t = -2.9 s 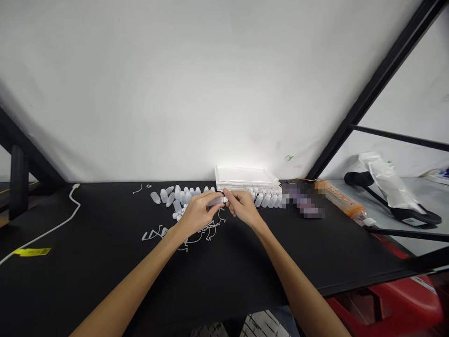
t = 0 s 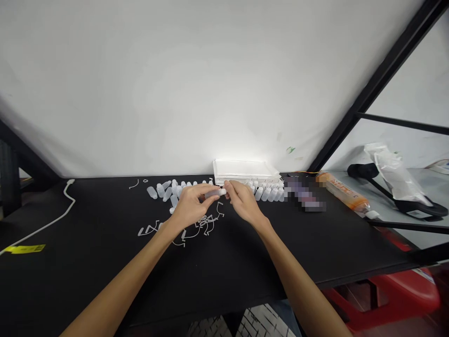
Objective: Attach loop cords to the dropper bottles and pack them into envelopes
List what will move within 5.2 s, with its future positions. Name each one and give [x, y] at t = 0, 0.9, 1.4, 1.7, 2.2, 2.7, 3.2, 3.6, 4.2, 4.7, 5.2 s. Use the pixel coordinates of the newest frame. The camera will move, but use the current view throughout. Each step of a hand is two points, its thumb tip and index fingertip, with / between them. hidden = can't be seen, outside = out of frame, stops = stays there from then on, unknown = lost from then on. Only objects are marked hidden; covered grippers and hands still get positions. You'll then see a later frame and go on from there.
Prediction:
small dropper bottle with white cap and cord: [215, 193] [216, 193] [215, 189] [215, 189] [216, 189] [213, 188] [213, 188] [223, 191] [230, 191] [231, 192] [237, 190]
left hand: [219, 194]/[224, 191] [220, 198]/[219, 175] [220, 193]/[224, 186] [220, 192]/[223, 185] [220, 191]/[224, 185] [220, 191]/[225, 184] [217, 191]/[220, 184] [218, 200]/[224, 190] [231, 193]/[231, 191] [234, 194]/[233, 194] [237, 193]/[237, 191]
right hand: [226, 182]/[225, 196] [237, 179]/[235, 178] [233, 179]/[229, 182] [233, 180]/[230, 182] [233, 179]/[230, 181] [227, 181]/[225, 182] [223, 181]/[219, 183] [230, 186]/[222, 188] [249, 192]/[240, 181] [231, 223]/[238, 232] [230, 223]/[236, 230]

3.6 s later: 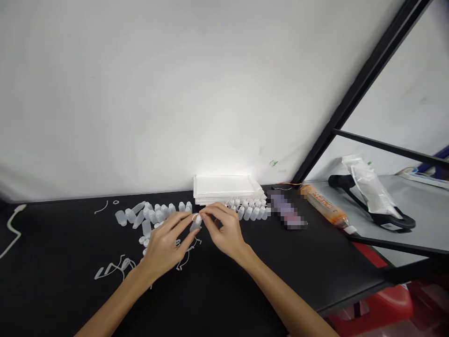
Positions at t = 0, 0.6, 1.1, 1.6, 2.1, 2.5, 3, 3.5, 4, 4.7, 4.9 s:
small dropper bottle with white cap and cord: [196, 223] [207, 217] [210, 216] [218, 212] [222, 207] stops
small translucent dropper bottle: hidden hidden hidden hidden hidden hidden hidden hidden [152, 233] [168, 227] [169, 230]
left hand: [194, 229]/[200, 217] [209, 217]/[210, 215] [214, 217]/[214, 216] [218, 214]/[219, 210] [221, 210]/[224, 207] [218, 211]/[223, 207] [160, 207]/[164, 204] [158, 223]/[164, 221] [161, 226]/[167, 223] [169, 232]/[174, 220] [170, 235]/[174, 225]
right hand: [205, 214]/[196, 217] [226, 220]/[215, 209] [211, 249]/[218, 258] [209, 248]/[217, 256] [209, 248]/[217, 256] [209, 249]/[217, 256] [211, 243]/[221, 253] [196, 210]/[194, 202] [193, 214]/[189, 212] [200, 225]/[202, 220] [205, 223]/[204, 227]

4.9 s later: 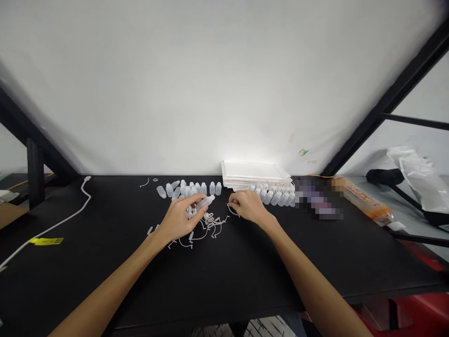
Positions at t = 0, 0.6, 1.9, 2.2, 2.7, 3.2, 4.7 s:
small translucent dropper bottle: [205, 202] [207, 205] [206, 204] [208, 203] [210, 204] [212, 208] [219, 204]
white loop cord: [232, 210] [220, 205] [216, 203] [217, 203] [217, 204] [219, 211] [225, 207]
left hand: [206, 206]/[208, 199] [208, 209]/[211, 205] [209, 207]/[216, 203] [208, 204]/[217, 204] [208, 202]/[204, 219] [208, 203]/[215, 208] [215, 197]/[213, 211]
right hand: [233, 203]/[231, 207] [217, 200]/[214, 203] [216, 204]/[211, 202] [216, 203]/[211, 199] [217, 205]/[211, 202] [215, 212]/[213, 208] [223, 205]/[219, 203]

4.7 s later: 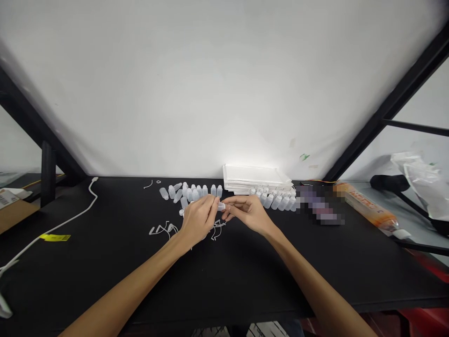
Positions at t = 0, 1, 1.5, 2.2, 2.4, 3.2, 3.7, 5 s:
white loop cord: [225, 209] hidden hidden [228, 208] [228, 208] [229, 209] [228, 213] [228, 200]
left hand: [216, 200]/[213, 213] [216, 195]/[218, 208] [214, 190]/[214, 205] [220, 199]/[222, 209] [219, 199]/[217, 212] [225, 199]/[218, 214] [224, 198]/[220, 221] [220, 200]/[225, 195]
right hand: [223, 207]/[219, 205] [224, 209]/[216, 206] [224, 208]/[215, 203] [226, 209]/[222, 211] [227, 210]/[223, 214] [229, 213]/[226, 217] [228, 214]/[227, 223] [229, 198]/[224, 195]

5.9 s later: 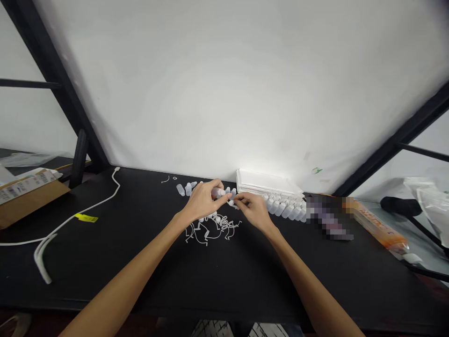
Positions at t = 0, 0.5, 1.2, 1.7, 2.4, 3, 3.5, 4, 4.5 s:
small translucent dropper bottle: [218, 193] [226, 201] [226, 204] [230, 207] [228, 205] [229, 206] [231, 199] [234, 201] [229, 197]
small white bottle cap: [231, 202] [233, 199] [232, 203] [236, 206] [234, 203] [236, 200] [238, 197] [238, 200] [232, 190]
left hand: [231, 195]/[221, 195] [232, 205]/[225, 211] [230, 207]/[227, 214] [233, 209]/[231, 214] [231, 206]/[228, 211] [230, 205]/[231, 210] [235, 201]/[240, 194] [233, 203]/[241, 198] [236, 195]/[233, 191]
right hand: [234, 200]/[232, 200] [237, 197]/[236, 199] [233, 201]/[232, 204] [236, 198]/[235, 204] [234, 203]/[231, 201] [233, 203]/[233, 207] [241, 197]/[236, 196] [239, 196]/[239, 207] [244, 192]/[240, 187]

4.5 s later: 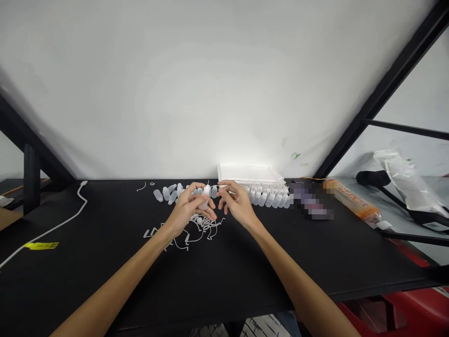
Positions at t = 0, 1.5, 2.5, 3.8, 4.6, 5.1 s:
small translucent dropper bottle: [205, 197] [207, 199] [206, 200] [210, 201] [245, 196] [237, 191]
white loop cord: [210, 183] [213, 196] [213, 197] [216, 200] hidden hidden
small white bottle cap: [207, 189] hidden hidden hidden hidden [238, 187]
left hand: [211, 194]/[209, 189] [213, 198]/[215, 204] [214, 199]/[215, 206] [216, 197]/[212, 210] [200, 187]/[199, 202] [194, 188]/[195, 193]
right hand: [220, 189]/[218, 184] [219, 193]/[214, 194] [219, 193]/[214, 196] [215, 196]/[212, 198] [245, 181]/[242, 184] [242, 181]/[240, 183]

